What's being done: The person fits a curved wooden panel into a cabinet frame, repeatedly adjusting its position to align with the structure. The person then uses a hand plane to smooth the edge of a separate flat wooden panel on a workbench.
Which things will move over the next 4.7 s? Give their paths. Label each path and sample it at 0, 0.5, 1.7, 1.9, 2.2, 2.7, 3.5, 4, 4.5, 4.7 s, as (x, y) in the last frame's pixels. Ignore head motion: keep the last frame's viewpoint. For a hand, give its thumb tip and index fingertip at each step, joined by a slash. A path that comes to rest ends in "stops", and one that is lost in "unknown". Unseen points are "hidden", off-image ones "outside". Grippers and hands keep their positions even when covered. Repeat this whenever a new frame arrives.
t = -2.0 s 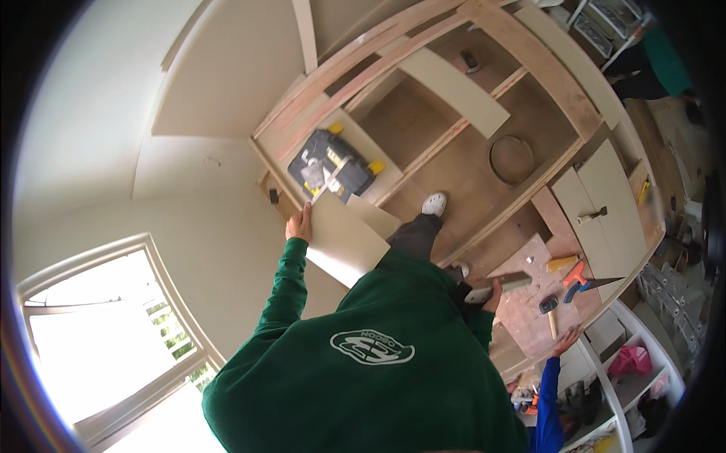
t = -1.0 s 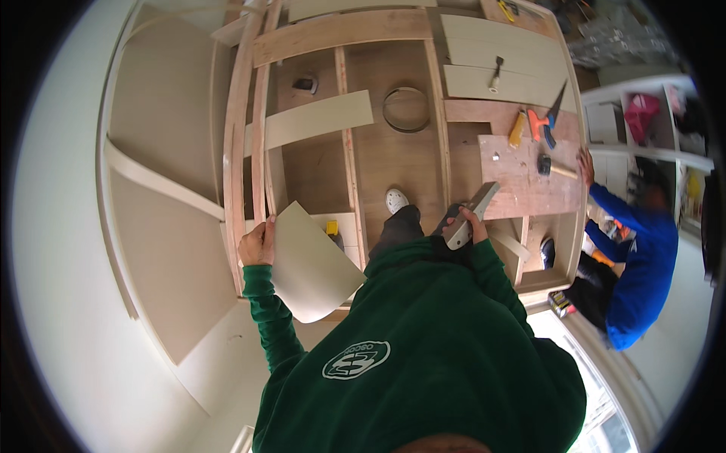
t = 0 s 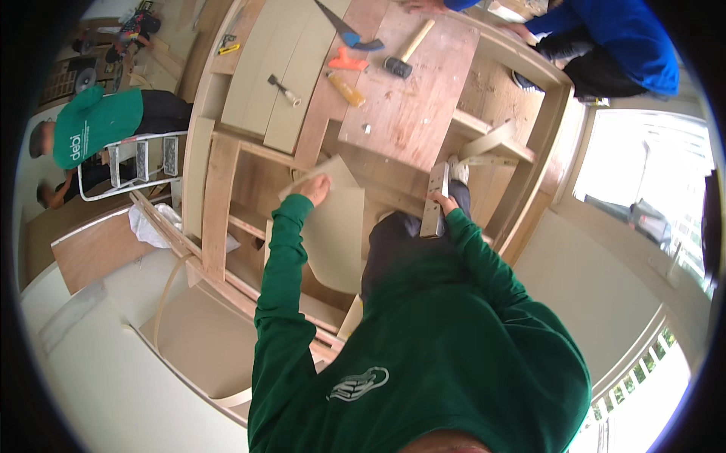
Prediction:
beige laminate sheet: (335, 232) (382, 201) (376, 192) (377, 192) (376, 201) (373, 228) (356, 227) (399, 195) (418, 174) (425, 161)
metal hand plane: (434, 200) (455, 148) (448, 146) (449, 145) (450, 156) (445, 176) (436, 199) (452, 208) (477, 181) (488, 153)
left hand: (333, 179)/(325, 187) (373, 159)/(367, 175) (348, 149)/(345, 158) (347, 148)/(344, 156) (346, 161)/(345, 169) (342, 184)/(342, 189) (321, 198)/(321, 205) (367, 142)/(360, 151) (378, 133)/(371, 143) (379, 115)/(371, 127)
right hand: (432, 194)/(429, 198) (447, 148)/(447, 147) (441, 146)/(447, 139) (441, 145)/(447, 139) (441, 156)/(447, 148) (437, 179)/(444, 171) (425, 202)/(435, 193) (450, 205)/(443, 205) (471, 178)/(469, 178) (470, 159)/(476, 154)

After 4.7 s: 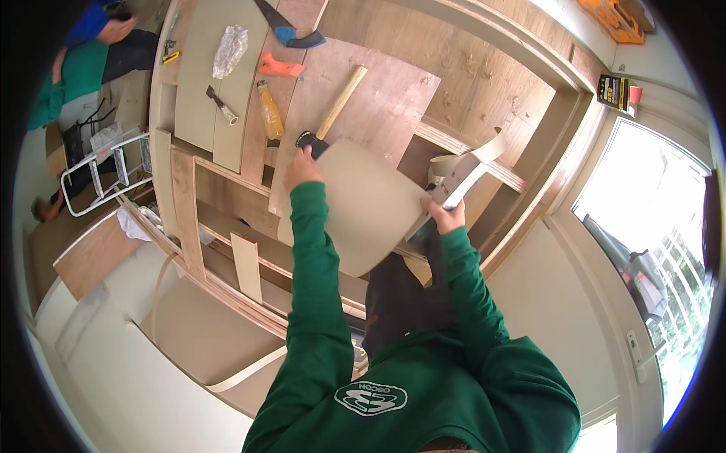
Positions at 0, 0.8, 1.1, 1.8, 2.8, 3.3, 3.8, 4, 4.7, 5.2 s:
beige laminate sheet: (363, 204) (394, 125) (369, 123) (382, 124) (362, 134) (358, 132) (361, 136) (361, 134) (323, 108) (369, 114)
metal hand plane: (449, 193) (469, 94) (478, 81) (447, 77) (457, 83) (441, 74) (435, 56) (430, 50) (424, 55) (437, 52)
left hand: (309, 145)/(304, 157) (393, 61)/(366, 65) (400, 57)/(378, 58) (373, 68)/(355, 57) (379, 61)/(359, 53) (390, 63)/(371, 53) (396, 69)/(383, 61) (398, 68)/(384, 56) (408, 73)/(395, 38) (294, 128)/(296, 134)
right hand: (423, 201)/(434, 191) (451, 99)/(476, 91) (459, 91)/(479, 82) (439, 90)/(452, 75) (457, 73)/(457, 71) (440, 52)/(433, 58) (438, 40)/(435, 41) (431, 32)/(427, 34) (432, 46)/(416, 52) (430, 55)/(431, 50)

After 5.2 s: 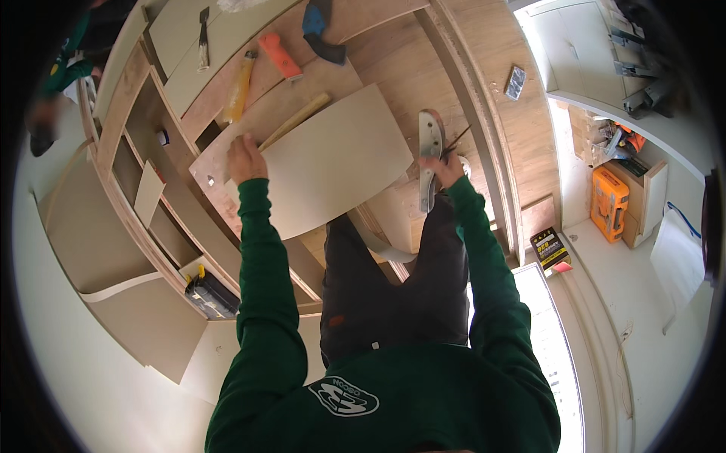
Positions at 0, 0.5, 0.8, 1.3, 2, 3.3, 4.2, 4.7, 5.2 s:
beige laminate sheet: (327, 161) (306, 179) (294, 182) (286, 205) (295, 194) (275, 230) (294, 249) (314, 295) (315, 209)
metal hand plane: (430, 156) (416, 140) (426, 144) (440, 150) (439, 143) (425, 211) (435, 171) (439, 159) (417, 155)
left hand: (250, 134)/(250, 136) (248, 171)/(239, 180) (259, 164)/(235, 166) (265, 193)/(247, 194) (268, 179)/(248, 179) (223, 282)/(222, 277) (242, 282)/(243, 271) (245, 281)/(247, 277) (258, 266)/(270, 263)
right hand: (421, 159)/(428, 144) (406, 140)/(412, 134) (415, 141)/(427, 131) (426, 145)/(442, 140) (423, 137)/(443, 134) (420, 206)/(417, 200) (427, 169)/(434, 157) (428, 174)/(419, 171) (400, 146)/(422, 137)

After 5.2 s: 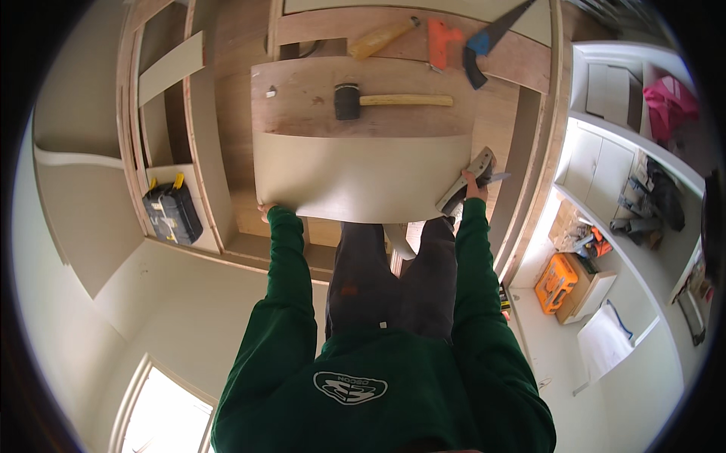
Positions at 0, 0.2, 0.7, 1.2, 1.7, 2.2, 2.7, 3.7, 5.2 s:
beige laminate sheet: (363, 178) (371, 160) (362, 170) (398, 121) (501, 118) (581, 148) (376, 187) (364, 156) (388, 137)
metal hand plane: (467, 181) (474, 168) (464, 179) (474, 197) (478, 192) (482, 188) (486, 184) (466, 167) (486, 172)
left hand: (259, 204)/(270, 206) (278, 192)/(286, 195) (257, 197)/(259, 186) (393, 235)/(358, 202) (534, 307)/(490, 328) (630, 315)/(619, 324) (265, 221)/(263, 210) (255, 185)/(259, 183) (440, 130)/(442, 107)
right hand: (464, 169)/(473, 170) (468, 159)/(481, 166) (461, 171)/(470, 175) (461, 206)/(452, 208) (454, 207)/(445, 208) (453, 204)/(444, 204) (473, 187)/(496, 188) (456, 168)/(480, 170) (479, 168)/(482, 166)

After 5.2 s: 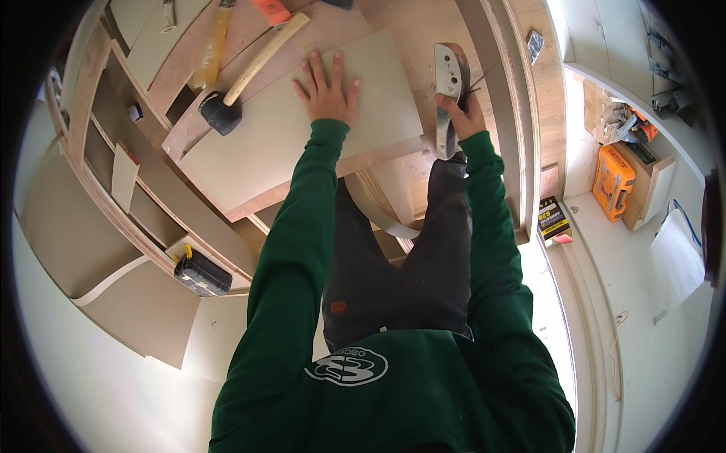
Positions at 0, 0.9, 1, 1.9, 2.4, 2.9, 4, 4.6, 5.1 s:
beige laminate sheet: (297, 130) (303, 126) (303, 128) (289, 138) (278, 143) (263, 144) (255, 153) stops
metal hand plane: (448, 96) (422, 62) (423, 59) (424, 81) (392, 91) (372, 89) (378, 95) (376, 95) (379, 101)
left hand: (357, 80)/(339, 54) (386, 69)/(371, 38) (388, 71)/(374, 39) (296, 120)/(266, 111) (276, 138)/(251, 129) (307, 93)/(283, 74) (309, 74)/(288, 71) (306, 78)/(291, 75) (309, 82)/(295, 77)
right hand: (434, 98)/(443, 90) (411, 41)/(414, 42) (414, 39)/(416, 39) (407, 69)/(424, 64) (375, 83)/(400, 75) (355, 85)/(383, 72) (365, 82)/(373, 81) (362, 78)/(372, 80) (363, 85)/(380, 86)

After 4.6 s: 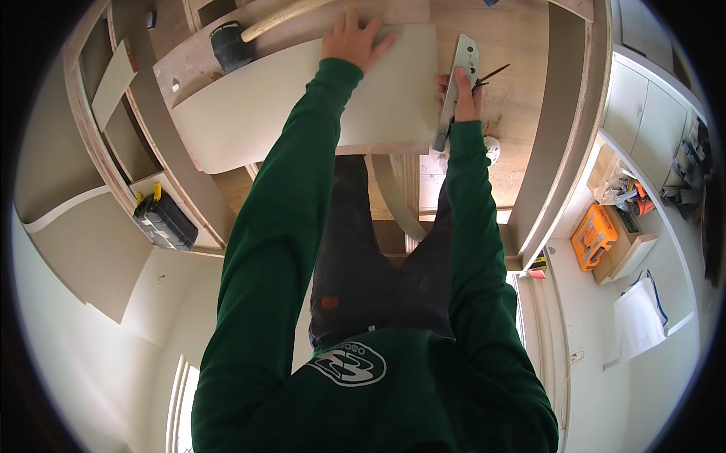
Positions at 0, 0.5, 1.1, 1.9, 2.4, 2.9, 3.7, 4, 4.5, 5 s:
beige laminate sheet: (293, 100) (290, 99) (308, 103) (309, 104) (309, 105) (310, 106) (310, 103) (314, 103) (311, 104) hidden
metal hand plane: (457, 88) (454, 95) (456, 96) (453, 81) (451, 103) (448, 131) (441, 183) (458, 109) (455, 46) (457, 37)
left hand: (394, 38)/(376, 27) (395, 44)/(379, 31) (399, 54)/(402, 36) unknown
right hand: (457, 67)/(454, 72) (452, 74)/(456, 81) (455, 76)/(454, 77) (444, 65)/(449, 59) (444, 91)/(449, 83) (443, 124)/(447, 114) (440, 166)/(446, 156) (457, 101)/(455, 92) (455, 19)/(456, 14) (456, 15)/(456, 13)

